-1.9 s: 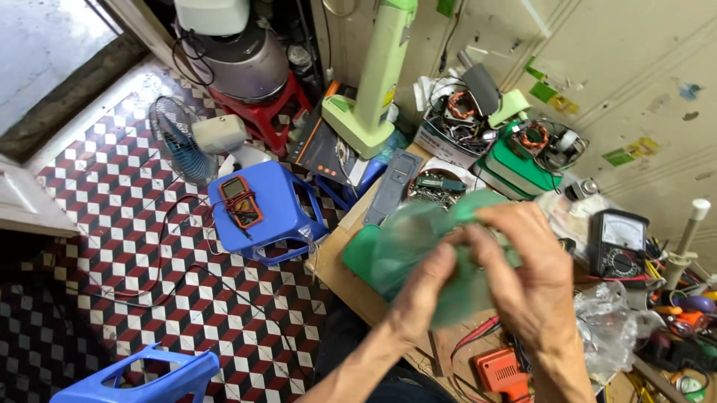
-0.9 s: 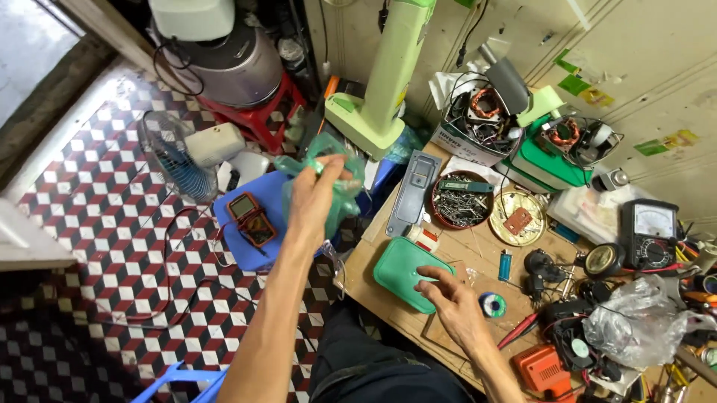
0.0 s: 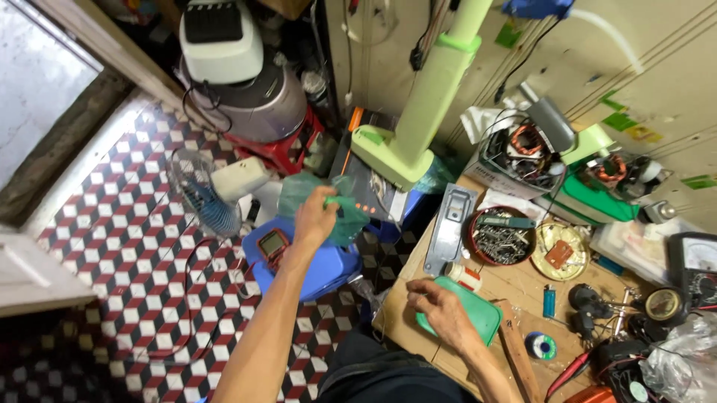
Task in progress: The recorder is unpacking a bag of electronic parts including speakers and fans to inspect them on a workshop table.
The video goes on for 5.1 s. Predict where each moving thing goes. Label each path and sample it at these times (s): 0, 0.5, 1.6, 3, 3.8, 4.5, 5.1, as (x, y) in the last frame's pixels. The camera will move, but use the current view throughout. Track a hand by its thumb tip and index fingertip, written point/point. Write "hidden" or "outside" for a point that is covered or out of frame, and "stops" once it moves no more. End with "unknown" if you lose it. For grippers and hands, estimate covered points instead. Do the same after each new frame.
green plastic bag: (325, 207) (369, 208) (371, 211) (346, 221) (337, 221) stops
clear plastic bag: (686, 364) (686, 364) (686, 364) (686, 364) (686, 364) (686, 364) outside
left hand: (334, 203)/(333, 190) (354, 152)/(354, 132) (346, 176)/(346, 168) (331, 226)/(330, 217) (442, 257)/(464, 274) (565, 390)/(561, 372) outside
right hand: (414, 297)/(411, 289) (417, 294)/(416, 287) (419, 312)/(415, 303) (386, 287)/(385, 280) (441, 303)/(457, 273) outside outside

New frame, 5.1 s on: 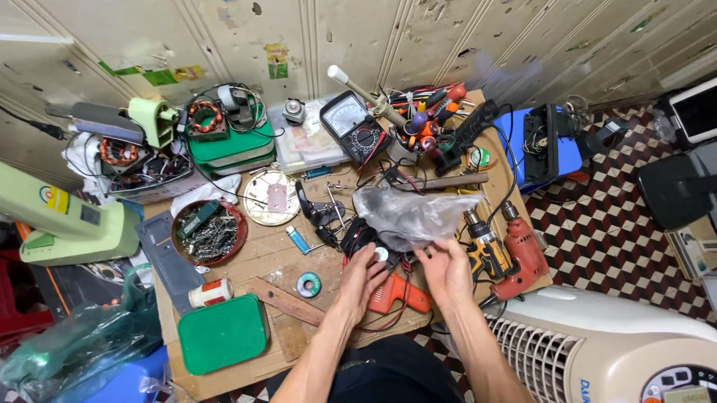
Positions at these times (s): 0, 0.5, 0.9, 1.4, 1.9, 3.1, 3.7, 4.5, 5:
clear plastic bag: (412, 215) (398, 251) (337, 259) (255, 317) (212, 333) (170, 312) hidden hidden hidden
black power adapter with thin wire: hidden hidden hidden hidden hidden (252, 287) (231, 287) (256, 297) (249, 300)
left hand: (372, 247)/(372, 246) (348, 256)/(353, 239) (297, 288)/(294, 265) (213, 301)/(251, 290) (220, 307)/(231, 298) (198, 301)/(189, 288) (250, 312)/(248, 289) (153, 270)/(172, 255) (99, 274)/(116, 258)
right hand: (441, 238)/(434, 226) (425, 278)/(427, 245) (346, 299)/(335, 287) (257, 323)/(270, 288) (260, 311)/(266, 288) (281, 287)/(283, 264) (259, 297)/(274, 259) (292, 291)/(308, 260) (295, 285)/(314, 263)

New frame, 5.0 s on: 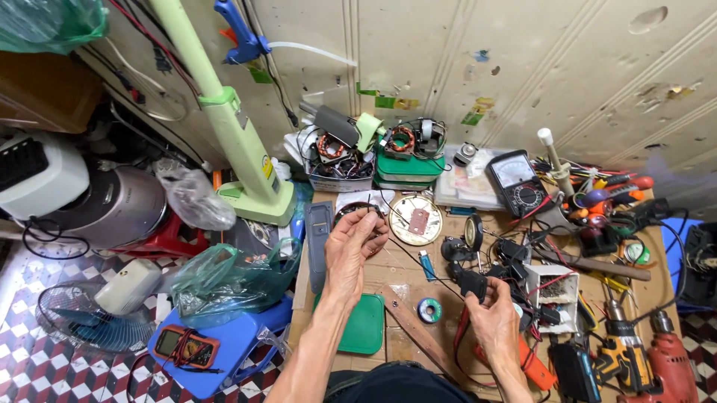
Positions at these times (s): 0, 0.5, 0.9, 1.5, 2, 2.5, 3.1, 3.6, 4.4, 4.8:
black power adapter with thin wire: (472, 284) (468, 281) (463, 281) (443, 298) (426, 236) (414, 220) (417, 208) stops
black cable with plugs: hidden hidden hidden hidden hidden (551, 318) (489, 325) (456, 270) (465, 280) (461, 290)
left hand: (369, 219)/(372, 212) (365, 220)/(368, 209) (367, 227)/(369, 217) (447, 314)/(440, 289) (425, 230)/(424, 235) (411, 218)/(405, 220) (527, 302)/(529, 301) (485, 307)/(481, 296) (399, 284)/(403, 283) (343, 277)/(338, 276)
right hand: (468, 294)/(486, 281) (467, 295)/(483, 281) (460, 295)/(474, 283) (459, 304)/(455, 289) (562, 332)/(577, 322) (574, 313)/(582, 302) (532, 323)/(524, 311) (525, 270)/(535, 263) (675, 249)/(656, 245) (702, 278)/(683, 276)

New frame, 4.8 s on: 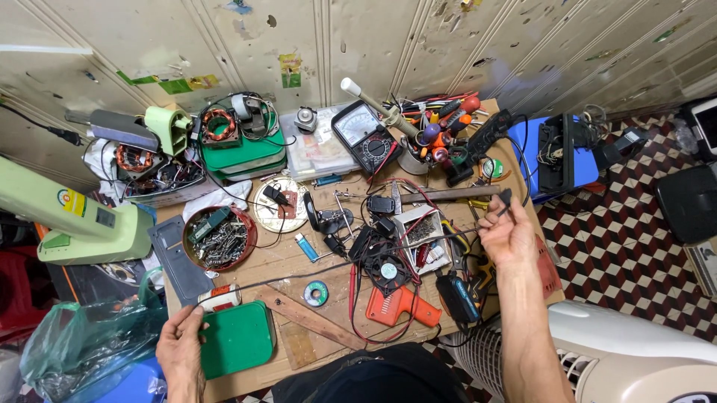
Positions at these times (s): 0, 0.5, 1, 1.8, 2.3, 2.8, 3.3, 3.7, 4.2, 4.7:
black cable with plugs: (347, 263) (313, 290) (269, 264) (297, 258) stops
small black cooling fan: (388, 271) (388, 271) (388, 271) (387, 267) (337, 333) (236, 376) (227, 349) (240, 347) (250, 335) (251, 330)
left hand: (198, 311)/(196, 309) (232, 299)/(237, 298) (250, 275)/(238, 264) (363, 254)/(352, 242) (315, 289)/(339, 287) (199, 349)/(208, 346) (192, 350)/(195, 337) (240, 335)/(242, 322) (240, 332)/(210, 319) (247, 334)/(243, 332)
right hand: (513, 196)/(501, 198) (375, 278)/(364, 279) (263, 260)/(271, 252) (378, 288)/(402, 253) (344, 360)/(332, 301) (255, 396)/(227, 353) (260, 363)/(250, 328) (362, 329)/(368, 316) (418, 301)/(438, 286) (408, 270)/(417, 259)

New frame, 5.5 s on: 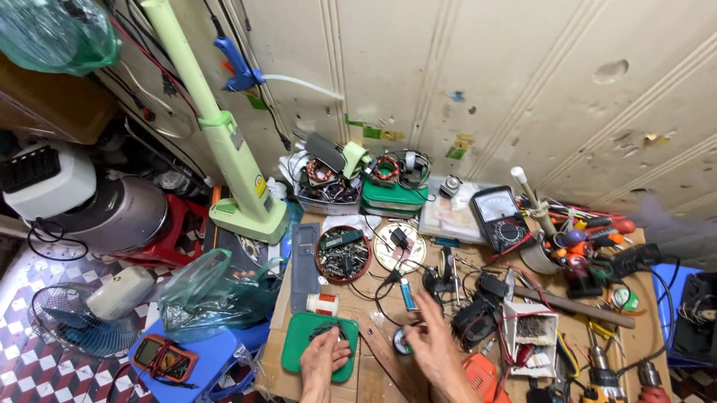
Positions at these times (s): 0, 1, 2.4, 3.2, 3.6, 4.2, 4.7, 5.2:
small black cooling fan: (328, 335) (335, 351) hidden hidden hidden hidden (344, 357) (344, 357)
grey and light green fan neck: (334, 154) (334, 154) (336, 156) (306, 205) (310, 202) (318, 196) (312, 197) (294, 213)
beige box with cord: hidden hidden hidden hidden hidden (331, 136) (336, 169) (314, 155)
left hand: (334, 330)/(338, 336) (314, 323)/(310, 330) (317, 130)/(305, 143) (280, 164)/(287, 174) (281, 163)/(286, 171) (290, 160)/(291, 165) (283, 161)/(287, 165) (264, 174)/(275, 180)
right hand: (410, 322)/(415, 292) (315, 317)/(326, 292) (340, 149)/(352, 129) (337, 140)/(338, 127) (345, 151)/(339, 131) (331, 152)/(335, 123) (328, 158)/(340, 164) (296, 161)/(318, 148)

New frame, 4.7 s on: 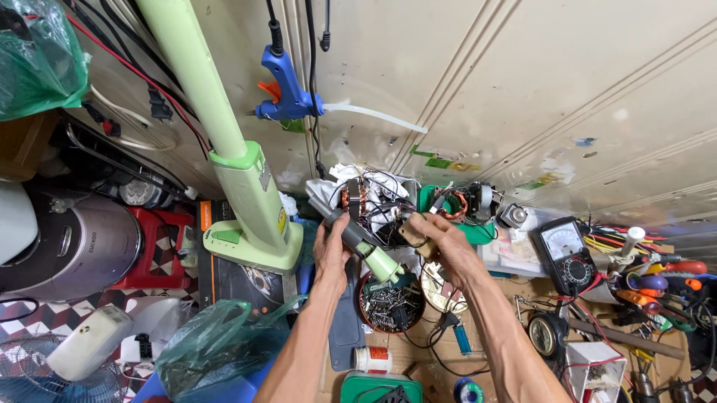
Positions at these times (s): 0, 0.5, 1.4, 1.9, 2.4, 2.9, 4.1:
grey and light green fan neck: (358, 241) (336, 264) (337, 269) (383, 301) (440, 300) outside outside
beige box with cord: (417, 233) (406, 231) (532, 358) outside (479, 402) (464, 366) outside
left hand: (344, 218)/(340, 214) (319, 236)/(328, 237) (329, 234)/(334, 242) (371, 262)/(392, 260) (477, 285)/(465, 247) outside outside/(545, 383)
right hand: (413, 224)/(415, 220) (388, 244)/(403, 213) (540, 361)/(534, 312) outside (492, 387)/(470, 371) (454, 369)/(496, 303) outside

